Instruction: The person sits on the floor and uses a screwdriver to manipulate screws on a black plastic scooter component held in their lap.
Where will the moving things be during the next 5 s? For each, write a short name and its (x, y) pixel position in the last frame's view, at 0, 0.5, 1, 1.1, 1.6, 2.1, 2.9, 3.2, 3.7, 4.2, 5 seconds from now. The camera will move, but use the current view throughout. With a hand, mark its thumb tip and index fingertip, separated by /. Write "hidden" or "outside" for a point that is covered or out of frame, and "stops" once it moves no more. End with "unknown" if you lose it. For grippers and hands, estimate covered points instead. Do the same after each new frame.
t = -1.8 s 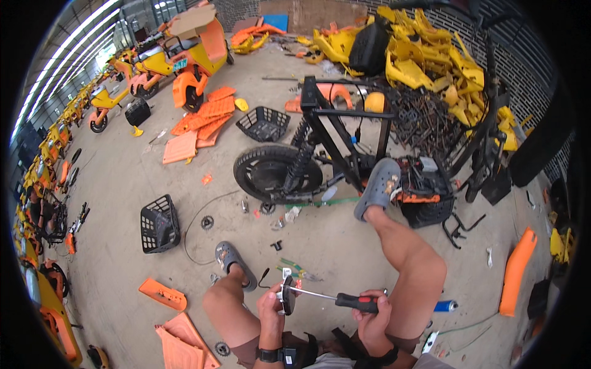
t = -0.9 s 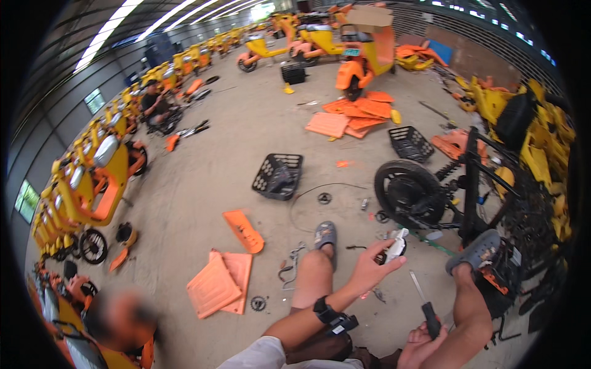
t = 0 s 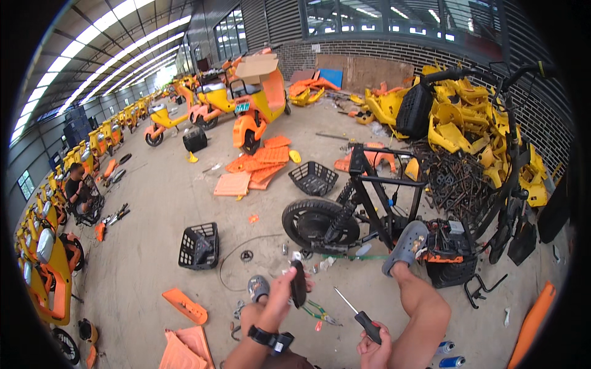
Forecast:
black oval plastic scooter component: (298, 283) (322, 295) (313, 291) (316, 290) (316, 292) (316, 295) (306, 296) (310, 296) (314, 299) (315, 300) (307, 300)
screwdriver with black and red handle: (360, 316) (372, 311) (372, 301) (375, 300) (359, 310) (357, 310) (340, 316) (347, 315) (355, 313) stops
left hand: (291, 268)/(304, 270) (309, 275)/(333, 280) (299, 275)/(323, 274) (301, 274)/(325, 272) (311, 280)/(326, 277) (313, 285)/(327, 280) (285, 280)/(314, 282) (290, 281)/(318, 284) (301, 285)/(322, 289) (302, 285)/(323, 288) (300, 286)/(315, 289)
right hand: (383, 329)/(374, 323) (413, 310)/(398, 306) (399, 308)/(386, 303) (401, 311)/(388, 305) (389, 314)/(376, 310) (387, 314)/(375, 310) (372, 323)/(360, 318) (382, 323)/(368, 317) (391, 319)/(375, 316) (390, 318)/(376, 316) (369, 334)/(375, 318)

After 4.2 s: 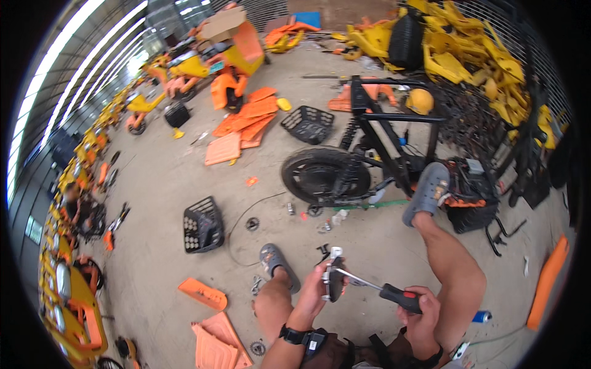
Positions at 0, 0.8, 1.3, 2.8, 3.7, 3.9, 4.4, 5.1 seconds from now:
black oval plastic scooter component: (334, 278) (325, 278) (326, 281) (280, 267) (328, 271) (335, 280) (339, 285) (336, 286)
screwdriver with black and red handle: (385, 291) (381, 295) (381, 296) (385, 288) (388, 287) (382, 296) (383, 299) (379, 301)
left hand: (317, 264)/(342, 260) (315, 263)/(333, 261) (310, 270)/(334, 263) (268, 278)/(272, 253) (307, 257)/(332, 256) (314, 260)/(343, 262) (320, 263)/(353, 266) (321, 266)/(346, 268)
right hand: (425, 295)/(407, 292) (402, 317)/(408, 298) (411, 306)/(410, 294) (417, 294)/(403, 288) (417, 298)/(406, 290) (410, 306)/(402, 297) (408, 314)/(405, 302) (408, 313)/(403, 301)

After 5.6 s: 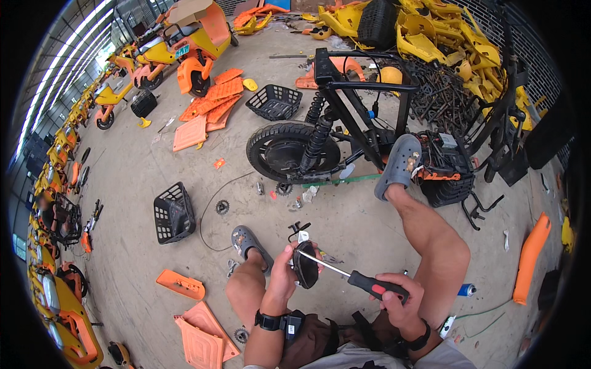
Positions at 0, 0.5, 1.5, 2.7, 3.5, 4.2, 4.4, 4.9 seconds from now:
black oval plastic scooter component: (306, 264) (304, 266) (304, 264) (298, 254) (278, 243) (287, 241) (292, 247) (290, 253)
screwdriver with black and red handle: (354, 278) (350, 284) (355, 276) (357, 269) (368, 280) (347, 279) (341, 270) (327, 262)
left hand: (286, 244)/(315, 247) (285, 242)/(313, 249) (296, 244)/(311, 247) (291, 246)/(301, 240) (255, 225)/(276, 226) (265, 221)/(287, 225) (270, 226)/(291, 230) (269, 232)/(293, 234)
right hand: (382, 293)/(379, 278) (371, 304)/(372, 286) (379, 285)/(375, 276) (386, 266)/(374, 267) (406, 290)/(386, 284) (380, 295)/(359, 282) (372, 286)/(352, 271) (356, 275)/(335, 264)

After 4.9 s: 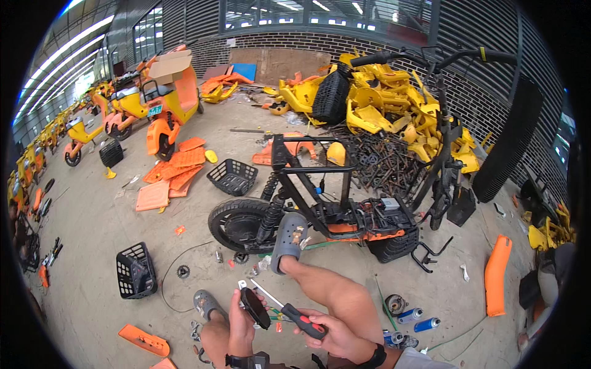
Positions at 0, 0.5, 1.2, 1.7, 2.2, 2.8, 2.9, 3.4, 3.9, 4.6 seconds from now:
black oval plastic scooter component: (254, 307) (251, 303) (247, 307) (246, 307) (248, 307) (258, 306) (264, 296) (258, 297) (253, 299) (252, 301)
screwdriver with black and red handle: (287, 310) (314, 301) (300, 324) (286, 329) (289, 330) (299, 325) (306, 323) (302, 321) (300, 323) (297, 321)
left hand: (234, 289)/(255, 291) (232, 285)/(254, 289) (214, 292)/(245, 291) (220, 291)/(247, 292) (223, 291)/(249, 293) (247, 294)/(264, 294) (252, 292)/(268, 292) (242, 291)/(259, 291) (246, 295)/(259, 293) (238, 295)/(255, 292)
right hand: (313, 317)/(294, 312) (333, 307)/(322, 305) (322, 332)/(313, 319) (308, 338)/(301, 327) (311, 337)/(303, 327) (318, 329)/(312, 320) (321, 323)/(315, 315) (319, 323)/(315, 317) (321, 317)/(312, 317) (324, 317)/(315, 313)

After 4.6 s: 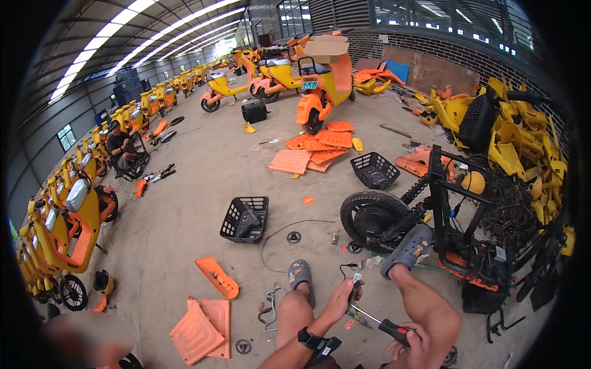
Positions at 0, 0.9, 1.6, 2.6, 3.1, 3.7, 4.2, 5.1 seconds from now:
left hand: (347, 279)/(361, 283) (347, 283)/(359, 283) (345, 278)/(361, 286) (342, 278)/(361, 284) (331, 275)/(352, 275) (334, 272)/(357, 269) (337, 273)/(357, 272) (343, 277)/(356, 276)
right hand: (407, 332)/(401, 326) (410, 328)/(403, 328) (398, 338)/(398, 330) (400, 337)/(397, 332) (412, 337)/(407, 331) (396, 350)/(399, 339) (392, 348)/(395, 337) (389, 346)/(400, 336)

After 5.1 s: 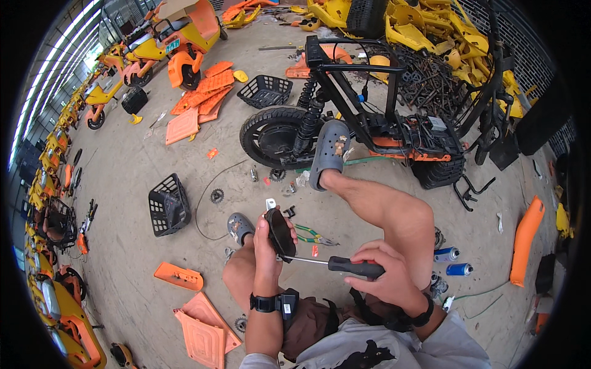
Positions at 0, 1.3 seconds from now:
right hand: (354, 272)/(360, 256) (360, 265)/(367, 234)

